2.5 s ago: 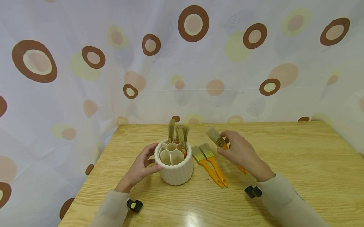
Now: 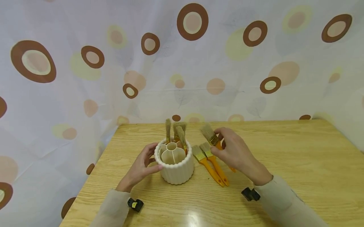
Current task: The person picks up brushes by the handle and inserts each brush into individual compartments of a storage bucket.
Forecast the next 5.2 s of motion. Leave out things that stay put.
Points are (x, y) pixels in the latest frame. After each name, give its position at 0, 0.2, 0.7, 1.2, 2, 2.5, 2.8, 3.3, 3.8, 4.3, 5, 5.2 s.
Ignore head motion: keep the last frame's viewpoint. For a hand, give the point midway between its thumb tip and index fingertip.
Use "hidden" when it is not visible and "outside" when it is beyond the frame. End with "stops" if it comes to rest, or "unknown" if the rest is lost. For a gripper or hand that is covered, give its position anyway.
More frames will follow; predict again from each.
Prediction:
orange-handled paintbrush: (218, 145) (216, 144) (211, 140) (207, 138) (197, 135) (191, 134) (189, 134) (185, 132) (181, 133) (179, 137) (179, 141) (180, 143)
right hand: (215, 139) (213, 138) (208, 135) (205, 133) (195, 132) (191, 131) (188, 130) (185, 127) (182, 129) (179, 133) (180, 137) (181, 139)

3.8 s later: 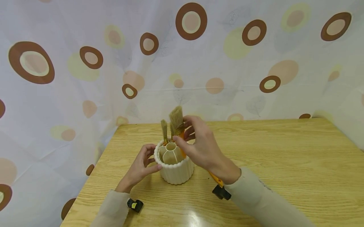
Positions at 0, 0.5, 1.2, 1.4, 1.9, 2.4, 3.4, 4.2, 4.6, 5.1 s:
orange-handled paintbrush: (180, 133) (178, 137) (178, 141) (179, 143) (179, 145) stops
right hand: (181, 129) (179, 133) (180, 137) (180, 139) (182, 142) (184, 144) (184, 148) (183, 149) (185, 149) (188, 149)

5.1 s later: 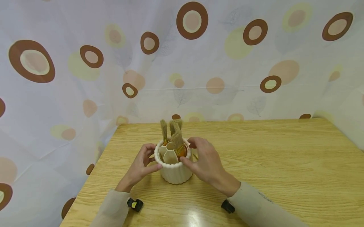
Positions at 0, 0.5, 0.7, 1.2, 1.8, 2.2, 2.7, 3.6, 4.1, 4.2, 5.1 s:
right hand: (188, 149) (193, 148) (196, 146) (201, 144) (206, 142) (209, 141) (210, 139) (211, 142) (211, 144) (211, 145) (212, 151)

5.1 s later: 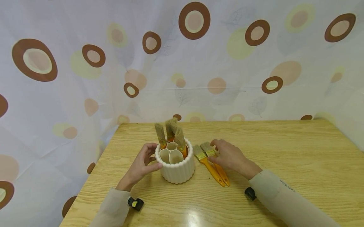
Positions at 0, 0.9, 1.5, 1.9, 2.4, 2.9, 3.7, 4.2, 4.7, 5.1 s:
orange-handled paintbrush: (215, 161) (216, 162) (218, 162) (220, 160) (221, 159) stops
right hand: (212, 151) (212, 153) (214, 154) (216, 154) (219, 154) (221, 154) (218, 153) stops

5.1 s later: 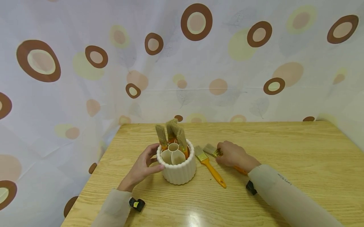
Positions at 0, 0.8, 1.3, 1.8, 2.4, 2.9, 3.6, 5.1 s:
orange-handled paintbrush: (225, 158) (225, 157) (225, 156) (225, 154) (225, 150) (224, 148) (223, 148) (221, 145)
right hand: (220, 154) (221, 153) (221, 152) (221, 150) (221, 145) (221, 144) (219, 144) (218, 140)

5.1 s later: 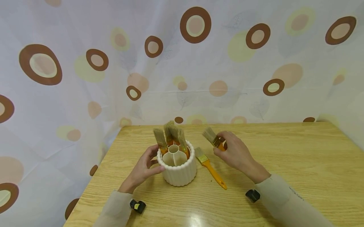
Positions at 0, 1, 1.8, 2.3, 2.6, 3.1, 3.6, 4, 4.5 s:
orange-handled paintbrush: (221, 146) (218, 145) (214, 143) (211, 143) (208, 143) (204, 143) (200, 141) (197, 139) (195, 138)
right hand: (218, 142) (215, 140) (212, 138) (208, 139) (206, 139) (202, 138) (199, 137) (197, 135) (194, 133)

